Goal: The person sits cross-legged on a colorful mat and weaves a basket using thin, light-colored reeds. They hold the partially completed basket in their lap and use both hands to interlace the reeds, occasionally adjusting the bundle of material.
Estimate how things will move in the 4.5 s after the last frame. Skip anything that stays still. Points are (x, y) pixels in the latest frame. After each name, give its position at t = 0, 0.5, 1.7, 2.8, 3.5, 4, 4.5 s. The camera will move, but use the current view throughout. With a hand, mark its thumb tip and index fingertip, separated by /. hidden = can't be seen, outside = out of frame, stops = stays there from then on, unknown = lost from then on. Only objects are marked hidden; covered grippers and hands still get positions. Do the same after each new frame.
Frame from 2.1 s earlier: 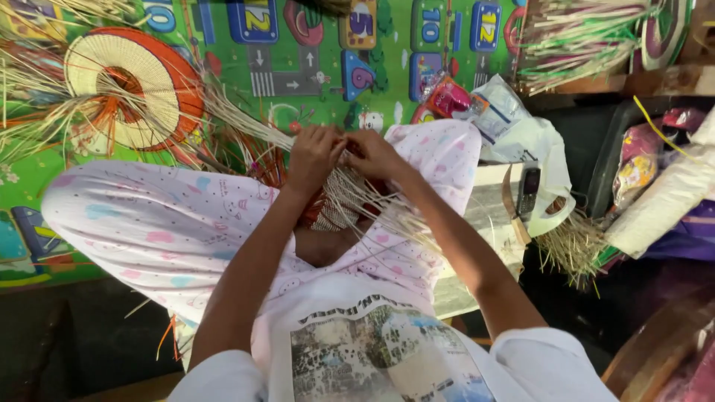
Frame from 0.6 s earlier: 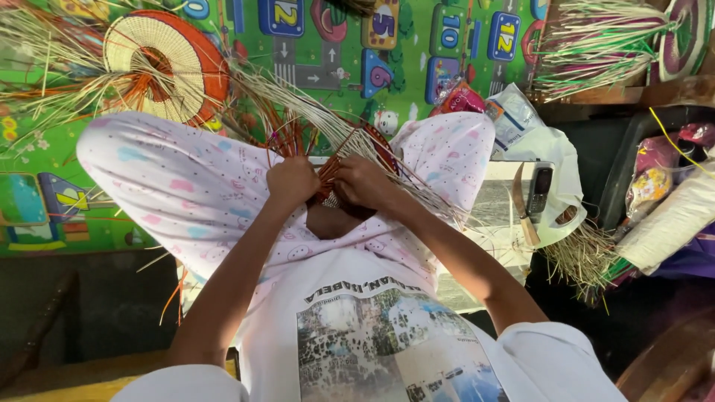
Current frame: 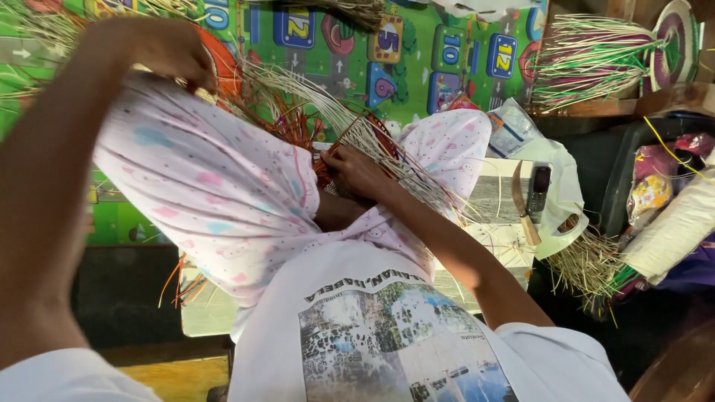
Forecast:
partly woven cream and red reed basket: (355, 162) (353, 159) (353, 173) (348, 179) (351, 173) stops
left hand: (218, 81)/(204, 92) (209, 235)/(204, 241) (337, 161)/(338, 160) (336, 165)/(334, 150) (343, 150)/(329, 154) (339, 151)/(328, 152) (339, 148)/(332, 147)
right hand: (333, 171)/(320, 153) (338, 172)/(317, 155) (340, 146)/(348, 116) (332, 158)/(350, 152) (341, 138)/(347, 131) (352, 131)/(355, 128) (347, 143)/(349, 132)

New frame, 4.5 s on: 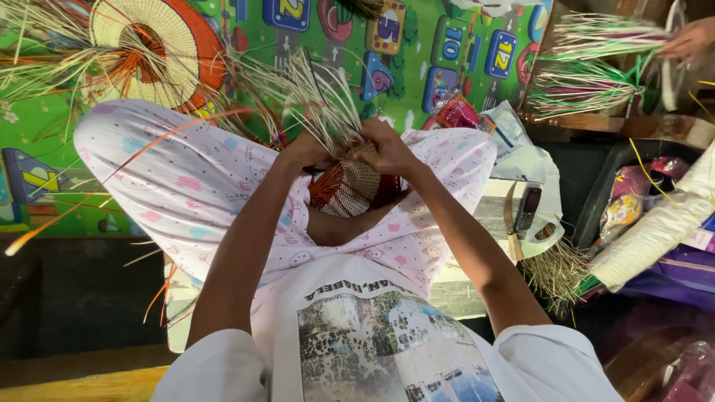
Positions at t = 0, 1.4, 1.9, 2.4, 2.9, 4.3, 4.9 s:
left hand: (339, 154)/(330, 152) (337, 156)/(339, 148) (338, 155)/(344, 145) (347, 144)/(346, 145) (345, 147)/(344, 148) (361, 138)/(356, 140) (362, 141)/(356, 141)
right hand: (351, 154)/(353, 142) (348, 135)/(358, 132) (345, 135)/(354, 132) (346, 139)/(353, 133) (343, 133)/(349, 125) (352, 126)/(357, 124) (359, 134)/(364, 129)

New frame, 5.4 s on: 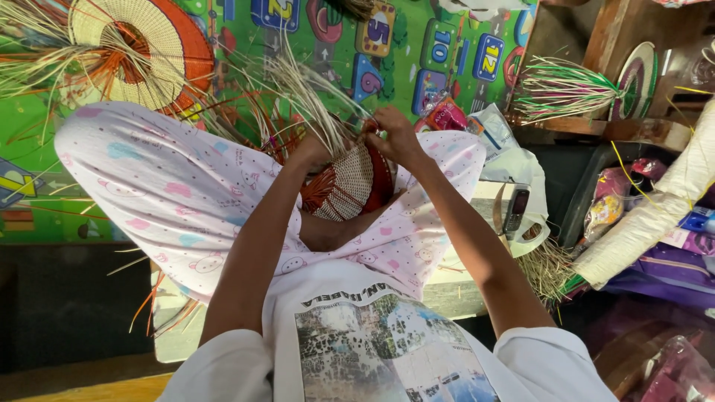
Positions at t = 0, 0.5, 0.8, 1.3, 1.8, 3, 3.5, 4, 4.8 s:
left hand: (356, 146)/(349, 146) (356, 145)/(348, 147) (356, 146)/(347, 149) (354, 145)/(344, 149) (352, 144)/(341, 150) (359, 138)/(342, 151) (357, 139)/(341, 153) (360, 136)/(340, 154) (344, 138)/(333, 146)
right hand: (363, 133)/(372, 133) (356, 150)/(367, 146) (353, 140)/(363, 135) (363, 136)/(370, 135) (348, 132)/(358, 129) (358, 133)/(362, 134) (368, 142)/(369, 140) (373, 130)/(372, 127) (355, 140)/(356, 134)

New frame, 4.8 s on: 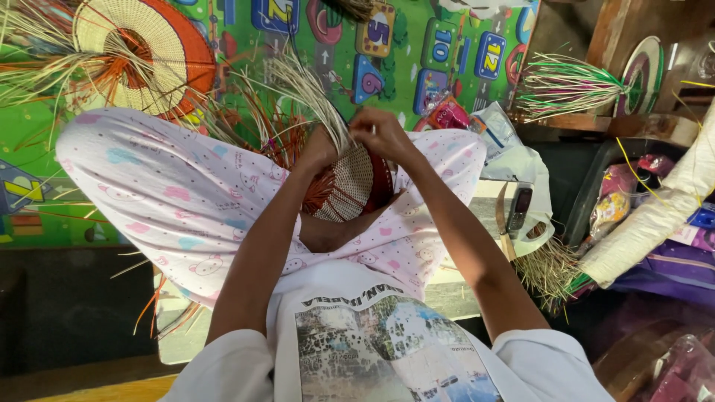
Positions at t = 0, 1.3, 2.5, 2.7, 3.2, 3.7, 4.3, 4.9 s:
partly woven cream and red reed basket: (345, 180) (346, 184) (355, 186) (357, 187) (356, 185) (344, 181) (335, 192) (344, 193)
left hand: (340, 135)/(329, 143) (324, 109)/(318, 119) (234, 32)/(216, 32) outside outside (355, 147)/(363, 137) (350, 141)/(340, 143) (367, 128)/(358, 136)
right hand: (351, 137)/(352, 130) (338, 119)/(350, 77) (432, 170)/(436, 178) (444, 152)/(445, 171) (479, 285)/(487, 310) (385, 145)/(378, 135) (362, 132)/(368, 132) (359, 156)/(358, 150)

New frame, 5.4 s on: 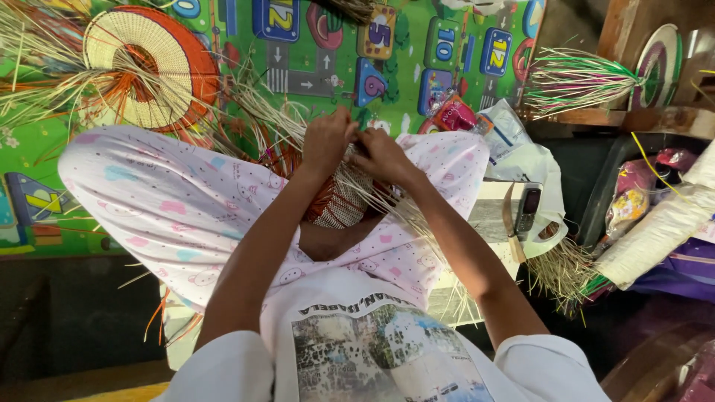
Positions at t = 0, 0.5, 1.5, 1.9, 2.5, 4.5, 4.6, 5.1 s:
partly woven cream and red reed basket: (341, 192) (343, 185) (343, 186) (339, 181) (325, 181) (341, 180) (344, 176) (333, 188)
left hand: (357, 125)/(346, 126) (362, 133)/(359, 129) (347, 119)/(343, 123) (350, 132)/(344, 131) (218, 132)/(211, 128) unknown
right hand: (347, 163)/(351, 143) (444, 34)/(432, 45) (353, 143)/(356, 149) (355, 134)/(349, 128) (306, 152)/(305, 159) (308, 193)/(305, 183) (309, 191)/(307, 181) (317, 184)/(305, 174)

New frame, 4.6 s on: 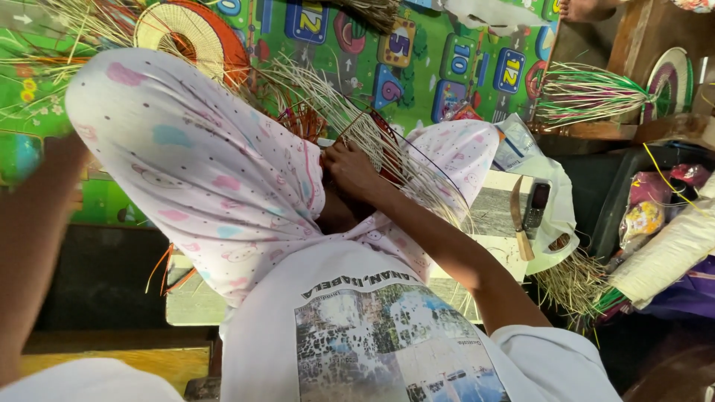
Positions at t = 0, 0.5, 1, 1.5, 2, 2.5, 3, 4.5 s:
partly woven cream and red reed basket: (360, 159) (350, 164) (356, 166) (362, 157) (352, 136) (342, 132) (356, 140) (347, 134)
left hand: (201, 126)/(197, 127) (239, 321)/(237, 324) (317, 142)/(309, 130) (365, 194)/(356, 192) (367, 192)/(354, 180) (372, 194)/(361, 194) (352, 133)/(344, 136) (353, 132)/(348, 136)
right hand: (327, 169)/(326, 161) (335, 158)/(325, 150) (355, 108)/(355, 105) (384, 118)/(380, 112) (389, 99)/(383, 94) (393, 115)/(388, 114) (406, 132)/(402, 127) (360, 136)/(365, 136)

